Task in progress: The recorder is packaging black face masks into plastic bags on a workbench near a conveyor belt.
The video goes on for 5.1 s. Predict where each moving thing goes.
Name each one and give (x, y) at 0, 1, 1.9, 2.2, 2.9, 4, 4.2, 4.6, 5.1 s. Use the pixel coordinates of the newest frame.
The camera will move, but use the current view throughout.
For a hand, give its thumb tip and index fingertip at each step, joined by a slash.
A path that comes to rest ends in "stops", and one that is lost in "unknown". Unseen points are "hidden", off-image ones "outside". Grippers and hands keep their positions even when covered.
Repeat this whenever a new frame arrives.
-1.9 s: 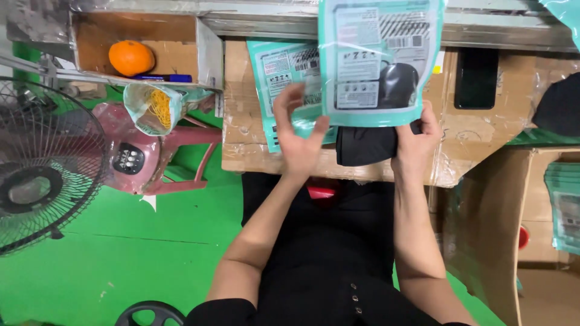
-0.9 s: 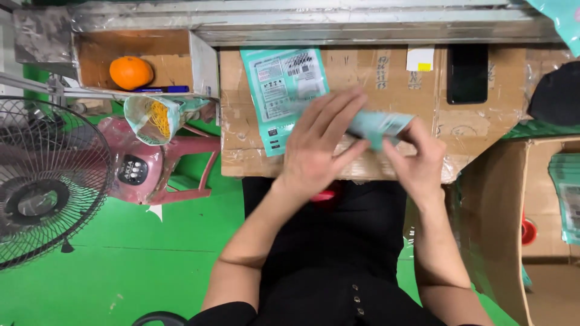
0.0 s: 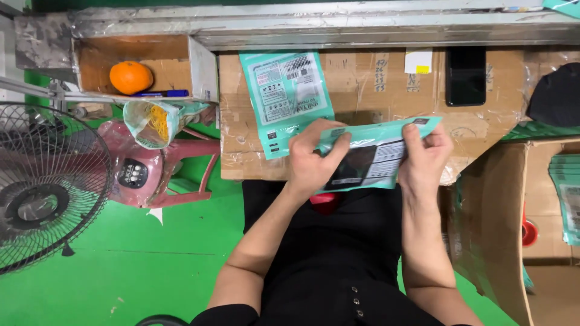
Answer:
teal plastic mask bag: (372, 156) hidden hidden outside outside outside outside outside hidden
pile of empty teal bags: (286, 98) (288, 100) (299, 93) (292, 93) (293, 100) (286, 97) stops
left hand: (345, 133)/(342, 126) (263, 113)/(246, 97) (263, 98)/(255, 76) (268, 99)/(249, 78) (275, 97)/(256, 74) (365, 224)/(373, 218) (359, 235)/(361, 230) (365, 199)/(362, 198) outside
right hand: (408, 126)/(410, 124) (321, 119)/(327, 93) (331, 108)/(341, 82) (339, 99)/(353, 75) (324, 85)/(345, 58) (371, 68)/(349, 55) (369, 65)/(350, 52) (359, 74)/(342, 61) (353, 74)/(337, 64)

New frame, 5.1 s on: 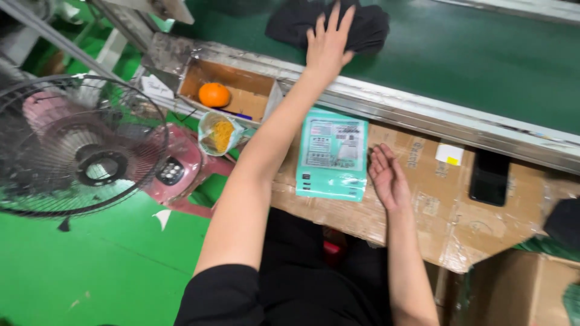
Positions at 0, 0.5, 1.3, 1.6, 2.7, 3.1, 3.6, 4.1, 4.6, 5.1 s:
stack of black face masks: (340, 27) (447, 176) (432, 206) (434, 204) (372, 186) (386, 190) (393, 177) (414, 136) (424, 201) (397, 210)
teal plastic mask bag: hidden hidden hidden (339, 154) (349, 148) (373, 146) (382, 151) (399, 138) (423, 199) (404, 206)
left hand: (350, 51)/(348, 3) (434, 189)/(448, 187) (408, 221)/(416, 183) (412, 228)/(410, 176) (356, 170)/(359, 166) (375, 178)/(376, 173) (375, 187)/(359, 173) (403, 223)/(407, 214) (398, 204)/(398, 194) (375, 191)/(375, 181)
right hand: (393, 155)/(381, 144) (442, 200)/(466, 172) (425, 216)/(493, 191) (417, 225)/(469, 199) (381, 180)/(387, 169) (387, 186)/(398, 183) (400, 177)/(422, 169) (414, 180)/(414, 175) (427, 203)/(438, 197) (446, 206)/(451, 199)

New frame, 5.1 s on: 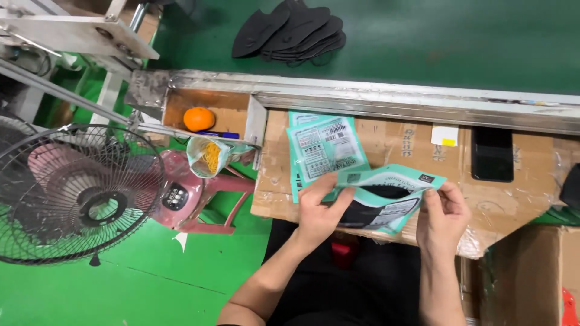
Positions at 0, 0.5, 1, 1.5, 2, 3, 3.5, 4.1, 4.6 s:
stack of black face masks: (373, 204) (370, 216) (372, 213) hidden hidden (564, 54) (564, 54) (564, 54) hidden
teal plastic mask bag: (385, 197) (384, 209) (383, 208) (373, 206) (393, 204) (534, 69) stops
left hand: (348, 188)/(347, 178) (359, 195)/(357, 190) (372, 200)/(367, 190) (371, 208)/(369, 200) (392, 197)/(388, 191) (315, 157)/(296, 138) (315, 155)/(295, 135) (357, 175)/(355, 151) (311, 153)/(292, 135)
right hand: (429, 190)/(433, 183) (416, 189)/(417, 186) (400, 198)/(403, 194) (386, 209)/(388, 199) (411, 200)/(412, 193) (364, 171)/(376, 155) (357, 163)/(368, 146) (392, 161)/(379, 148) (362, 158)/(368, 143)

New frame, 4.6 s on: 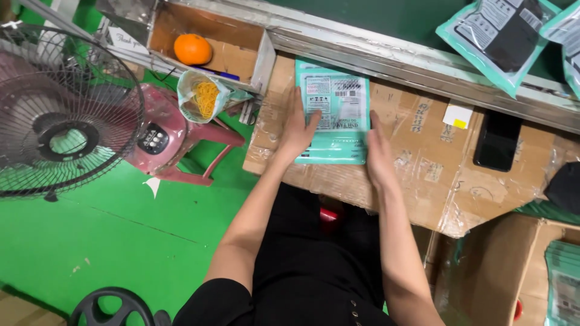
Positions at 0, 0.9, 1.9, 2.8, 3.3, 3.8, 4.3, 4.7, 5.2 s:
stack of black face masks: outside outside (478, 159) (438, 168) (395, 148) (372, 156) (392, 134) (423, 94) hidden
teal plastic mask bag: hidden (340, 102) (340, 102) (340, 102) (336, 107) (358, 105) (364, 108) (392, 99) (403, 149)
left hand: (316, 112)/(296, 87) outside (423, 179)/(440, 116) (408, 179)/(405, 142) (338, 136)/(344, 129) (359, 132)/(359, 126) (366, 146)/(359, 136) (390, 159)/(387, 143) (400, 158)/(404, 145)
right hand: (375, 125)/(379, 109) (474, 83)/(539, 50) (444, 167)/(481, 141) (437, 181)/(451, 165) (416, 154)/(429, 143) (375, 147)/(385, 144) (392, 135)/(415, 126) (401, 138)/(402, 131) (417, 157)/(429, 147)

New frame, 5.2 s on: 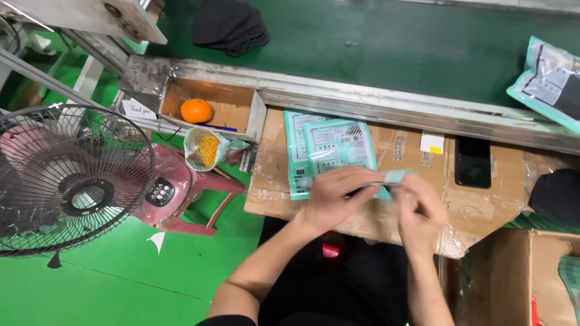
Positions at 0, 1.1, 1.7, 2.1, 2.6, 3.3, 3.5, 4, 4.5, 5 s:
teal plastic mask bag: (379, 183) (439, 154) (498, 90) hidden hidden hidden hidden hidden hidden hidden
stack of black face masks: (229, 26) (229, 26) (408, 125) (414, 197) (418, 202) (371, 203) (381, 193) (399, 177) (386, 176) (381, 207)
teal plastic mask bag: (342, 149) (342, 149) (342, 149) (342, 149) (349, 154) (355, 152) (374, 148) (380, 151) (398, 170) (416, 199)
left hand: (377, 191)/(379, 179) (360, 125)/(350, 100) (411, 152)/(429, 148) (397, 227)/(393, 172) (376, 205)/(377, 183) (351, 181)/(356, 174) (370, 191)/(372, 185) (374, 189)/(367, 180) (394, 231)/(397, 226) (358, 189)/(360, 180)
right hand: (398, 191)/(405, 181) (458, 151)/(489, 147) (434, 162)/(455, 131) (405, 219)/(444, 187) (428, 218)/(436, 204) (377, 197)/(381, 196) (385, 192)/(395, 188) (399, 190)/(408, 184) (403, 200)/(410, 194) (425, 206)/(429, 200)

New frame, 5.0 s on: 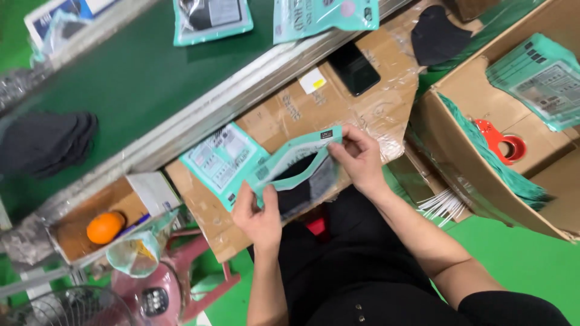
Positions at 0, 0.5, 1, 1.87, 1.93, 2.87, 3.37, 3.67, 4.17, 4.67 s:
stack of black face masks: (295, 184) (293, 206) (284, 208) hidden hidden hidden hidden hidden hidden hidden
teal plastic mask bag: (299, 172) (299, 195) (282, 210) outside outside hidden hidden hidden hidden hidden
stack of black face masks: (50, 143) (50, 143) (50, 143) (104, 94) (113, 94) (371, 124) (343, 136) (351, 121) (281, 158) (273, 168)
teal plastic mask bag: hidden hidden hidden hidden hidden (246, 161) (246, 161) (246, 161) (240, 159) (227, 164)
left hand: (265, 185)/(259, 176) (261, 190)/(258, 187) (255, 195)/(234, 185) (121, 93)/(105, 72) (130, 97)/(110, 71) (356, 165)/(314, 112) (350, 156)/(317, 123) (333, 153)/(315, 129) (263, 170)/(259, 162) (266, 176)/(260, 174)
right hand: (331, 146)/(330, 138) (313, 152)/(315, 152) (325, 127)/(331, 117) unknown

